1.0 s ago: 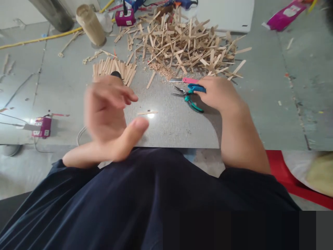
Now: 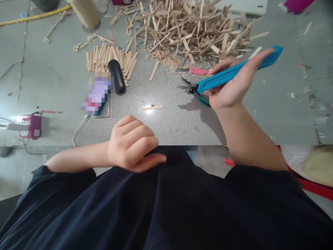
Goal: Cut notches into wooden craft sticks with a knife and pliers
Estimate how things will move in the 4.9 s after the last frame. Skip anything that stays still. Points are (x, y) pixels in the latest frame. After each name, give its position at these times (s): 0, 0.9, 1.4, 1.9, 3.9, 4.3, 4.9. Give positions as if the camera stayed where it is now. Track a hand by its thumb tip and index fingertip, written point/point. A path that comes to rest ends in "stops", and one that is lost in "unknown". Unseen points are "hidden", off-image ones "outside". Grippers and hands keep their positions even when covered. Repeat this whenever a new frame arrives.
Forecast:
blue utility knife: (237, 71) (179, 97) (187, 105) (182, 108) (189, 103) (179, 109) (177, 112)
left hand: (165, 159)/(148, 144) (158, 139)/(159, 115) (159, 137)/(160, 116) (159, 137)/(163, 116) (157, 139)/(167, 119) stops
right hand: (315, 45)/(222, 76) (162, 98)/(159, 91) (165, 111)/(166, 107) (164, 112)/(158, 103) (168, 110)/(166, 99) (164, 114)/(158, 103) (160, 120)/(155, 108)

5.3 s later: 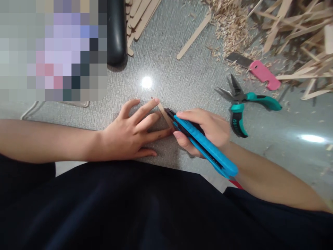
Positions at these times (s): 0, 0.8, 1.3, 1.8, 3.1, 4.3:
blue utility knife: (202, 142) (199, 143) (201, 145) (200, 146) (200, 149) (198, 154)
right hand: (168, 136)/(170, 116) (172, 134)/(168, 120) (173, 134)/(171, 121) (174, 133)/(171, 125) (173, 135)/(166, 126) (173, 133)/(166, 128)

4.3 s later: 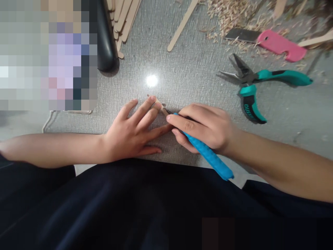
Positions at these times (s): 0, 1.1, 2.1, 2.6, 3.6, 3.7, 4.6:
blue utility knife: (202, 147) (201, 150) (208, 144) (208, 141) (206, 139) (207, 139) (202, 140)
wooden craft stick: (163, 110) (163, 110) (168, 111) (169, 112) stops
left hand: (160, 149)/(174, 122) (160, 148)/(173, 121) (159, 150)/(178, 118) (160, 148)/(181, 117) stops
right hand: (174, 128)/(165, 125) (176, 126)/(167, 126) (171, 124)/(168, 120) (171, 124)/(168, 117) (172, 124)/(167, 115) (173, 121)/(167, 115) (171, 124)/(164, 117)

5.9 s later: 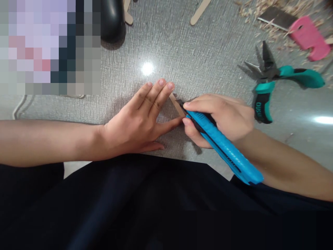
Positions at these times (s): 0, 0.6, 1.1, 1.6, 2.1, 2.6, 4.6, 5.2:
blue utility knife: (221, 143) (220, 145) (222, 148) (225, 150) (240, 140) (235, 138) (212, 152) (216, 154)
wooden craft stick: (177, 105) (175, 104) (174, 105) (172, 104) (170, 99) (170, 99) (178, 101) (178, 101)
left hand: (162, 140)/(185, 113) (162, 141)/(186, 113) (159, 141)/(188, 111) (159, 142)/(187, 112) (160, 147)/(178, 109) (163, 146)/(171, 106) (166, 131)/(161, 109) (167, 130)/(158, 111)
right hand: (183, 118)/(177, 114) (186, 118)/(179, 113) (186, 120)/(179, 114) (185, 120)/(181, 115) (188, 119)/(181, 111) (184, 120)/(175, 108) (181, 123)/(177, 117) (180, 122)/(177, 116)

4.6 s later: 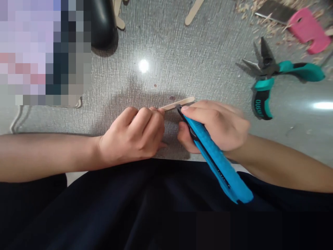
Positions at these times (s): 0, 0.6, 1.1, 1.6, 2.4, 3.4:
blue utility knife: (214, 156) (218, 157) (215, 152) (209, 154) (194, 157) (195, 158)
left hand: (167, 135)/(160, 113) (168, 134)/(157, 115) (168, 137)/(158, 116) (164, 132)/(157, 121) (162, 124)/(154, 120) (162, 124)/(159, 115)
right hand: (181, 126)/(177, 121) (181, 125)/(177, 120) (174, 124)/(169, 118) (173, 124)/(165, 119) (175, 127)/(169, 124) (175, 123)/(168, 123)

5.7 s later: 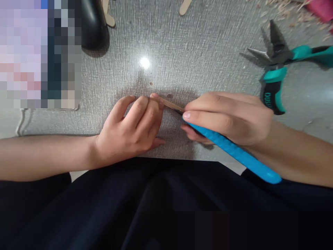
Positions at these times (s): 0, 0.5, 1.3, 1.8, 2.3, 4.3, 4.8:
blue utility knife: (229, 147) (225, 146) (223, 148) (226, 147) (237, 147) hidden (244, 154)
left hand: (162, 134)/(171, 102) (169, 141)/(172, 101) (170, 138)/(163, 100) (168, 140)/(171, 101) (168, 132)/(165, 100) (169, 137)/(168, 103) (170, 141)/(167, 104)
right hand: (177, 125)/(174, 122) (185, 118)/(179, 123) (186, 122)/(178, 122) (184, 119)/(178, 121) (190, 117)/(181, 121) unknown

